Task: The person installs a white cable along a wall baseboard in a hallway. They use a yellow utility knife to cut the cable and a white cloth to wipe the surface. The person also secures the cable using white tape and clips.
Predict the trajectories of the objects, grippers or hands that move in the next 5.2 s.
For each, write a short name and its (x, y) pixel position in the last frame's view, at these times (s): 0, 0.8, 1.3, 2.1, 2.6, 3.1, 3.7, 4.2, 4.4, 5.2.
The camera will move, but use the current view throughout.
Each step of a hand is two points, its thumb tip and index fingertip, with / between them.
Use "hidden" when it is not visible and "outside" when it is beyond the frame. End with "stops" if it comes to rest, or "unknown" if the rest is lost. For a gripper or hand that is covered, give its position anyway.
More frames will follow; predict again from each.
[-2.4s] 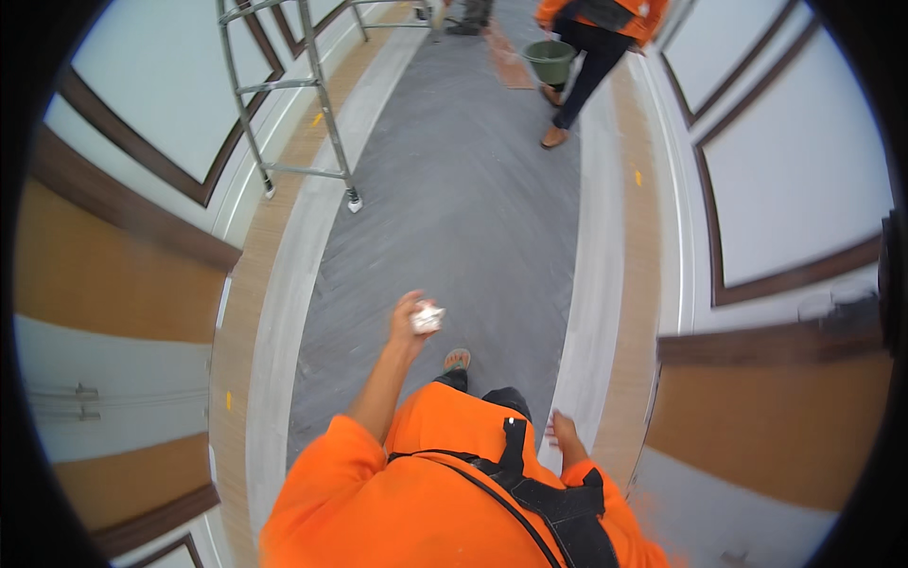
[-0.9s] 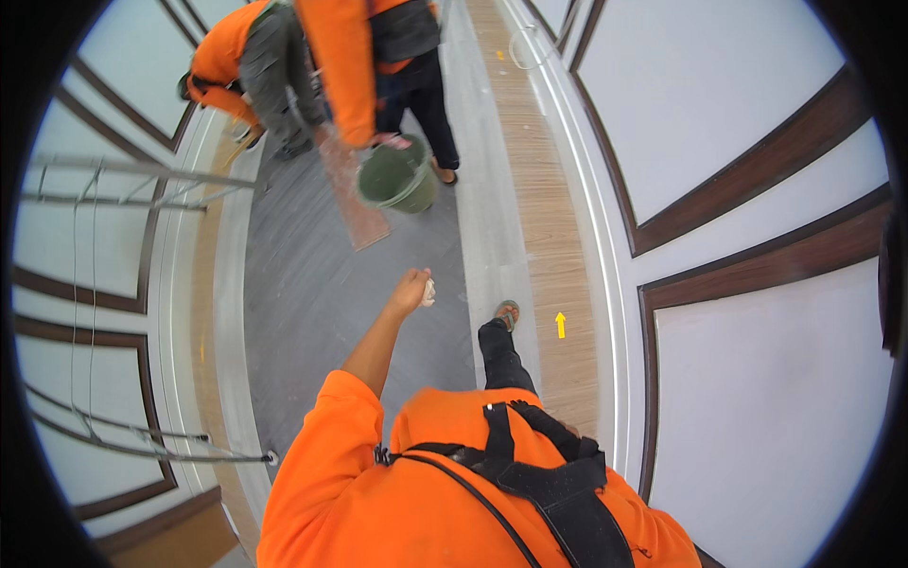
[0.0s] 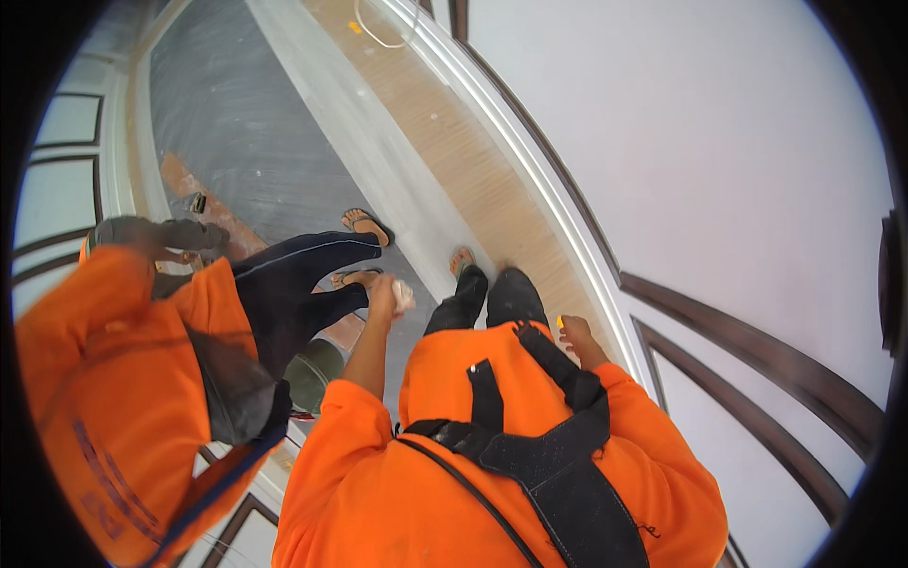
crumpled ball of white masking tape: (403, 297) (397, 135) (365, 83) (334, 50) (362, 34) outside outside outside (370, 7) (365, 67)
left hand: (389, 276)/(395, 280) (385, 118)/(394, 119) (352, 58)/(364, 75) (333, 19)/(339, 45) (366, 16)/(368, 21) outside outside outside (358, 21)/(361, 23) (380, 60)/(382, 63)
right hand: (561, 316)/(559, 324) (550, 167)/(550, 173) (528, 170)/(534, 170) (520, 145)/(520, 159) (473, 101)/(475, 108) (474, 137)/(475, 140) (542, 138)/(559, 147) (553, 151)/(558, 147) (551, 152)/(554, 148) (553, 144)/(555, 142)

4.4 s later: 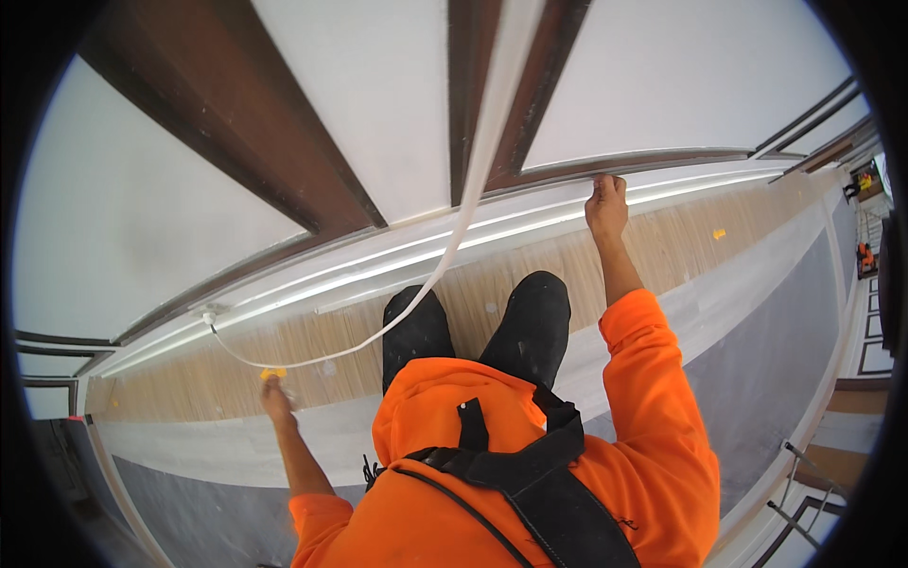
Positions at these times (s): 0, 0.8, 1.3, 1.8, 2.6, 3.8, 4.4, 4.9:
crumpled ball of white masking tape: (259, 354) (356, 392) (365, 387) (368, 381) (466, 305) (481, 331) (470, 361) (456, 376)
long strip of white masking tape: (532, 187) (537, 187) (540, 187) (569, 184) (518, 244) (474, 278) (434, 298) (413, 297)
left hand: (277, 377)/(279, 373) (355, 368)/(355, 366) (362, 364)/(363, 363) (370, 356)/(371, 356) (476, 270)/(482, 275) (448, 277)/(486, 297) (458, 321)/(463, 333) (456, 336)/(462, 342)
right hand: (599, 188)/(597, 182) (594, 181)/(593, 177) (589, 187)/(590, 181) (572, 200)/(575, 200) (524, 289)/(525, 288) (485, 338)/(475, 334) (488, 319)/(475, 328) (413, 232)/(408, 246)

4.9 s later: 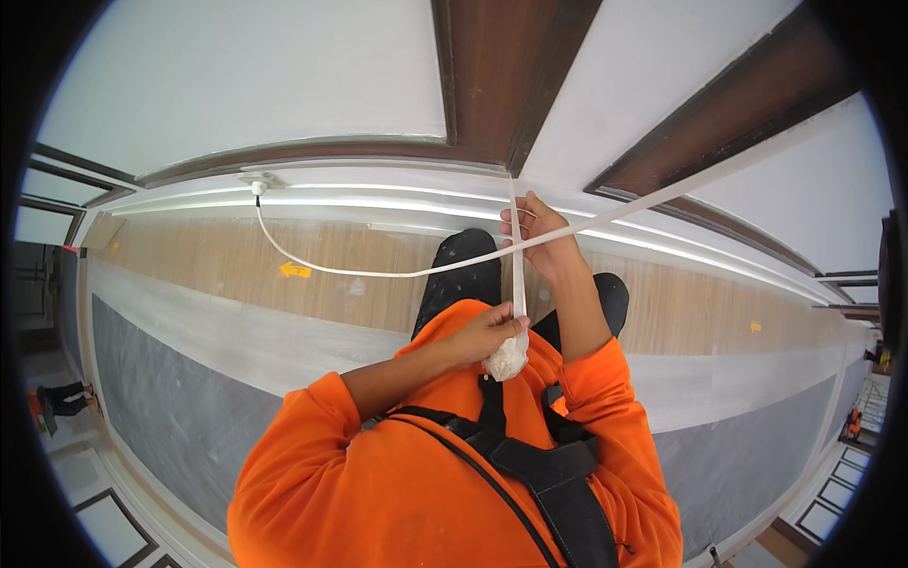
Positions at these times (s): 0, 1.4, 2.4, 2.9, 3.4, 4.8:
crumpled ball of white masking tape: (506, 356) (462, 242) (451, 293) (448, 286) (440, 256) (507, 228)
long strip of white masking tape: (518, 263) (461, 210) (411, 214) (368, 237) (316, 259) (525, 258)
left hand: (526, 318)/(527, 325) (475, 251)/(452, 234) (362, 168)/(381, 168) (324, 198)/(333, 205) (284, 259)/(295, 257) (513, 268)/(519, 260)
right hand: (529, 195)/(515, 206) (493, 250)/(488, 246) (470, 289)/(460, 296) (464, 286)/(465, 294) (455, 257)/(462, 262) (466, 212)/(448, 215)

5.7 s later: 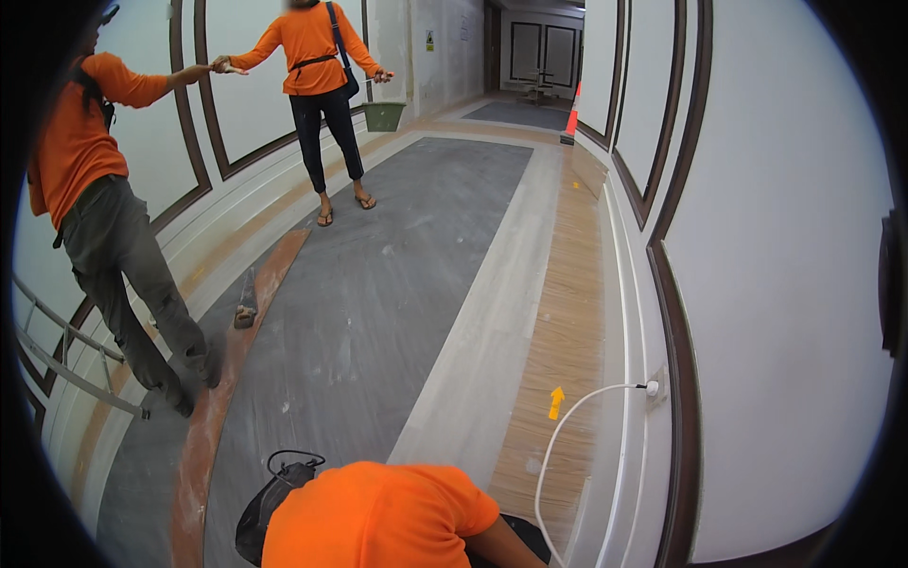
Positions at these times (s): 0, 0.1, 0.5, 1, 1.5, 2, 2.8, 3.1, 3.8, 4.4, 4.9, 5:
crumpled ball of white masking tape: hidden hidden hidden (489, 542) (446, 511) (469, 518) (562, 470) (560, 471) (552, 488) (529, 512) (506, 537) (499, 544)
left hand: (587, 554)/(588, 555) (585, 550)/(587, 551) (576, 564)/(581, 565) (509, 545)/(506, 548) (468, 517)/(463, 519) (493, 521)/(487, 520) (588, 468)/(587, 462) (588, 470)/(588, 466) (574, 488)/(575, 488) (555, 522)/(554, 521) (528, 550)/(528, 550) (520, 557)/(520, 557)
right hand: (600, 515)/(600, 507) (598, 523)/(599, 516) outside outside outside outside outside stops

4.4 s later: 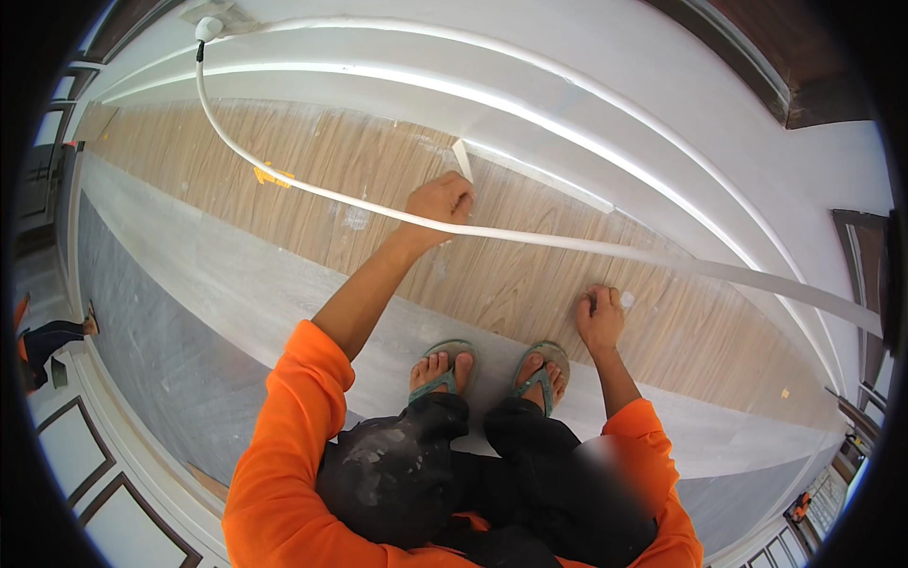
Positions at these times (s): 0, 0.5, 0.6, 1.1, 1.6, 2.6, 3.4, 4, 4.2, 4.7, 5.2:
crumpled ball of white masking tape: (441, 241) (483, 297) (494, 311) hidden hidden (514, 315) (481, 374) (490, 375) (492, 374) (486, 376) (480, 381)
short strip of white masking tape: (511, 163) (510, 182) (518, 191) (565, 244) (584, 292) (528, 361) hidden hidden hidden hidden hidden
left hand: (467, 197)/(467, 196) (516, 259)/(515, 257) (526, 277)/(526, 275) (565, 362)/(564, 361) (561, 423)/(560, 419) (517, 291)/(521, 290) (496, 353)/(501, 356) (511, 355)/(514, 360) (511, 354)/(515, 358) (502, 364)/(506, 365) (497, 363)/(500, 370)
right hand: (588, 299)/(592, 291) (588, 300)/(593, 292) (587, 299)/(592, 292) (587, 299)/(594, 288) (590, 229)/(582, 233) (536, 335)/(543, 318) (571, 208)/(563, 189) (575, 188)/(573, 181) (576, 188)/(575, 181) (576, 192)/(571, 180) (566, 201)/(563, 191)

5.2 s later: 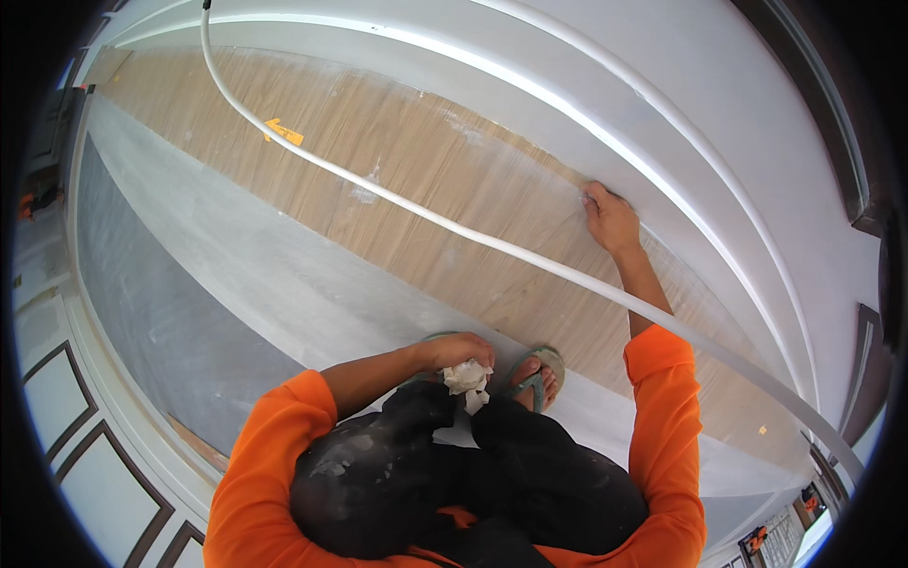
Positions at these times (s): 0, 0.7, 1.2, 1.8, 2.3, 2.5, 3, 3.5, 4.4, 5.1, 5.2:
crumpled ball of white masking tape: (467, 381) (466, 382) (478, 378) (512, 379) (490, 398) (480, 400) (479, 400) (500, 371) (500, 316) outside outside
left hand: (487, 364)/(490, 372) (486, 365)/(489, 373) (495, 365)/(501, 368) (540, 363)/(545, 364) (509, 381)/(513, 387) (499, 384)/(502, 389) (500, 383)/(502, 391) (503, 340)/(512, 352) (490, 285)/(514, 299) outside outside
right hand: (589, 201)/(587, 190) (597, 206)/(589, 192) (595, 198)/(590, 179) (630, 219)/(625, 197) (616, 219)/(616, 211) (612, 223)/(613, 215) (608, 218)/(603, 206) (602, 326)/(601, 325) (491, 336)/(492, 297) outside outside

